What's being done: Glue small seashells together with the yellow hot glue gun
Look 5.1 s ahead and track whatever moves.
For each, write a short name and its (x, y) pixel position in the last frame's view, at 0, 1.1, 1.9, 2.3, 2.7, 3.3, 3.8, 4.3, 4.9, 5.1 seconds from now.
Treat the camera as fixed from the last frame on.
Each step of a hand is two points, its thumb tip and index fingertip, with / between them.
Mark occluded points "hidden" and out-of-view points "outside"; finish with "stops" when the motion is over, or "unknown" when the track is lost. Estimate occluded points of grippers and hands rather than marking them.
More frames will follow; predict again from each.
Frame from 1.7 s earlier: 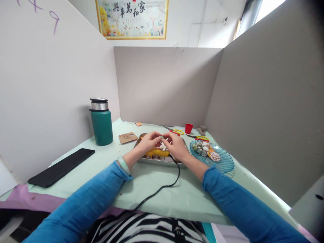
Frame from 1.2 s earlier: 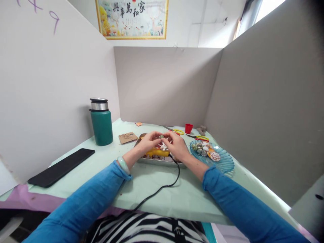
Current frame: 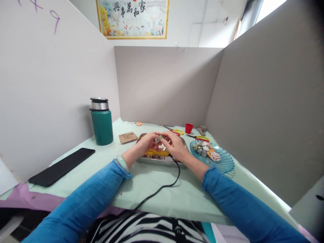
left hand: (160, 138)/(163, 136) (162, 138)/(162, 137) (162, 137)/(163, 136) (163, 138)/(163, 136) (163, 138)/(163, 136) (161, 139)/(161, 138) (161, 140)/(161, 139) (161, 140)/(160, 141) stops
right hand: (162, 140)/(159, 135) (162, 139)/(163, 139) (164, 137)/(163, 138) (164, 137)/(163, 138) (164, 137)/(163, 138) (164, 137)/(162, 139) stops

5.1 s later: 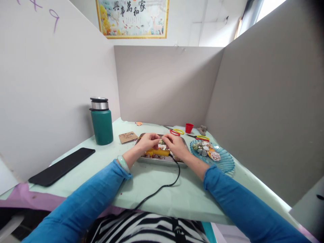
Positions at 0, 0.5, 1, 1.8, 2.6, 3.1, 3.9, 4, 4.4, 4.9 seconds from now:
right hand: (164, 138)/(162, 141) (164, 137)/(162, 141) (163, 138)/(161, 138) (163, 138)/(161, 138) (163, 137)/(161, 136) (162, 138)/(162, 136) (163, 137)/(162, 134) stops

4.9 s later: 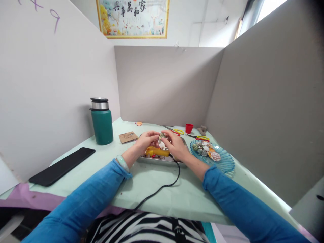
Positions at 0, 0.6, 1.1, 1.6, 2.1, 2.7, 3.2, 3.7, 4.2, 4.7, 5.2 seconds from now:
right hand: (163, 138)/(161, 133) (163, 140)/(162, 133) (162, 139)/(164, 138) (161, 141)/(163, 139) (161, 142)/(163, 139) (162, 141)/(163, 139) (162, 140)/(162, 135) stops

